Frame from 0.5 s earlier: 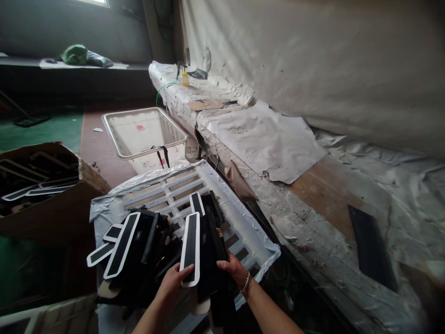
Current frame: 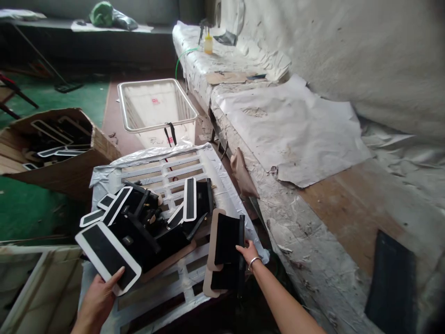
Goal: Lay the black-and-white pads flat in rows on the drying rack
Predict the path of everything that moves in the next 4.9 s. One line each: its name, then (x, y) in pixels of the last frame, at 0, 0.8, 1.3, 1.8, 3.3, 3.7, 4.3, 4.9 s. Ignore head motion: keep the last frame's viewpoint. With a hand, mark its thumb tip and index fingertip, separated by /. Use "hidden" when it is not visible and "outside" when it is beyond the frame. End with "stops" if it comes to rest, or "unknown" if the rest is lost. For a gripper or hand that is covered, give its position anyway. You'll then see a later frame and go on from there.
black pad with white rim: (228, 239) (213, 254) (217, 255) (198, 314) (214, 276) (215, 284) (214, 284) (213, 279)
black pad with white rim: (224, 280) (208, 293) (206, 294) outside outside outside outside outside
left hand: (121, 266)/(118, 260) (213, 264)/(208, 252) (210, 277)/(211, 272) outside outside (183, 322)/outside (196, 309)/(195, 322) (199, 306)/(197, 305)
right hand: (234, 245)/(241, 240) (222, 245)/(223, 242) (211, 256)/(213, 253) (219, 306)/(214, 306) (211, 270)/(212, 272) (212, 277)/(211, 279) (213, 276)/(207, 273) (210, 274)/(205, 269)

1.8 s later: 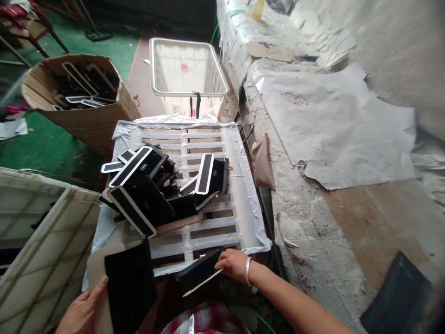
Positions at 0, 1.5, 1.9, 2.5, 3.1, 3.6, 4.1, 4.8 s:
black pad with white rim: (202, 274) (217, 248) (217, 255) (216, 255) (216, 250) (217, 252) (216, 251) hidden
black pad with white rim: (124, 288) (143, 316) (176, 319) (192, 308) (185, 306) (190, 304) (185, 303) (189, 297)
left hand: (110, 277)/(114, 279) (133, 281)/(137, 299) (184, 277)/(181, 287) (196, 271)/(192, 280) (199, 269)/(196, 268) (200, 267)/(197, 268) (188, 264)/(186, 264) (189, 260)/(186, 269)
right hand: (221, 273)/(216, 272) (216, 242)/(215, 245) (215, 248)/(213, 250) (215, 249)/(211, 245) (213, 246)/(209, 241) (211, 257)/(206, 252) (214, 262)/(207, 255) unknown

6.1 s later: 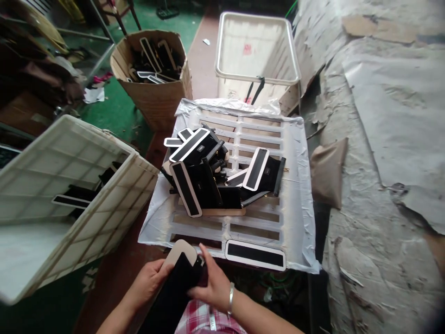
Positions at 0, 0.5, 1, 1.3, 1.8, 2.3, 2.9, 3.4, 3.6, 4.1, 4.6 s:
black pad with white rim: (175, 286) (186, 248) (183, 262) (193, 267) (179, 294) (168, 255) (192, 238) (188, 242) (190, 241) stops
right hand: (195, 289)/(201, 245) (205, 249)/(204, 236) (223, 267)/(218, 262) (224, 252)/(228, 231) (224, 301)/(214, 266) (202, 282)/(197, 244) (211, 257)/(209, 231) (203, 258)/(202, 231) (203, 257)/(201, 231) (197, 260)/(199, 232) (195, 259)/(196, 240)

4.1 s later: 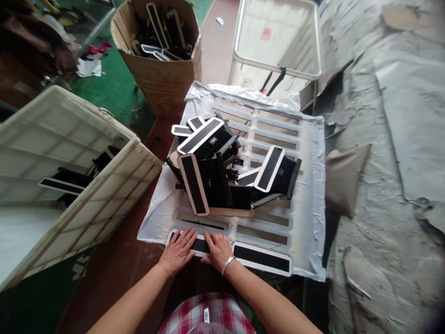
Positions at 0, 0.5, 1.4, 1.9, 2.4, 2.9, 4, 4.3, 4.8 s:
black pad with white rim: (194, 185) (194, 185) (194, 185) (197, 187) (181, 252) (195, 244) (208, 228) (208, 223) (206, 224)
left hand: (195, 252)/(198, 234) (193, 252)/(196, 235) (181, 258)/(197, 245) (193, 236)/(190, 222) (160, 246)/(153, 215) (178, 255)/(175, 231) (191, 221)/(184, 217) (181, 217)/(178, 214) (179, 217)/(175, 218)
right hand: (202, 261)/(205, 232) (200, 261)/(203, 240) (208, 267)/(201, 246) (206, 204)/(208, 196) (214, 255)/(205, 251) (223, 233)/(217, 230) (236, 230)/(233, 225) (233, 225)/(231, 222) (232, 226)/(231, 223)

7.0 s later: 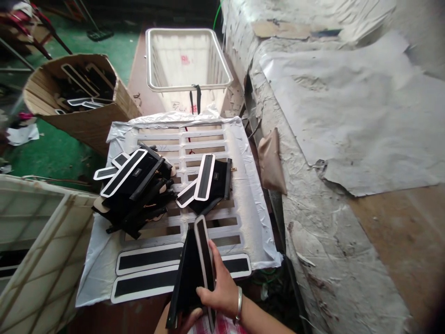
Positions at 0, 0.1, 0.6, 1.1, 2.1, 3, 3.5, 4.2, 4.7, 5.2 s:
black pad with white rim: (198, 269) (193, 261) (217, 266) (218, 241) (213, 243) (212, 241) (214, 240) (186, 228) stops
black pad with white rim: (206, 177) (206, 177) (206, 177) (206, 177) (206, 177) (206, 177) (206, 177) (206, 177) (207, 176) (214, 247)
left hand: (194, 313)/(197, 297) (188, 306)/(187, 300) (195, 258)/(202, 245) (204, 248)/(205, 253) (192, 251)/(185, 257) (193, 246)/(196, 241) (193, 246)/(197, 241) (198, 265)/(208, 252) (203, 271)/(208, 251) (184, 243)/(186, 233)
right hand: (200, 292)/(210, 241) (207, 289)/(198, 244) (237, 279)/(208, 255) (235, 258)/(214, 237) (240, 238)/(240, 235) (241, 240)/(242, 242) unknown

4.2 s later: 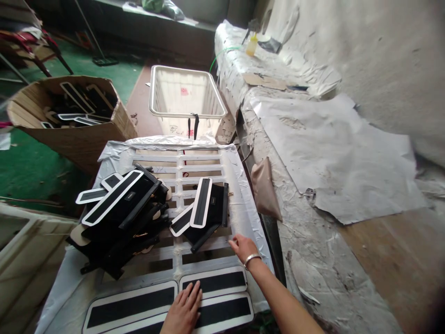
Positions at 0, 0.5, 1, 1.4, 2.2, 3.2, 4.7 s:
black pad with white rim: (202, 202) (204, 201) (214, 288) (224, 311) (205, 265) (208, 261) (211, 258)
left hand: (191, 312)/(203, 292) (197, 320)/(203, 291) (180, 285)/(181, 270) (196, 303)/(195, 293) (185, 263)/(183, 267) (181, 268)/(177, 271) (184, 261)/(183, 258)
right hand: (232, 241)/(234, 241) (224, 209)/(224, 204) (228, 287)/(220, 290) (234, 266)/(232, 266) (231, 258)/(233, 263) (235, 257)/(237, 260) unknown

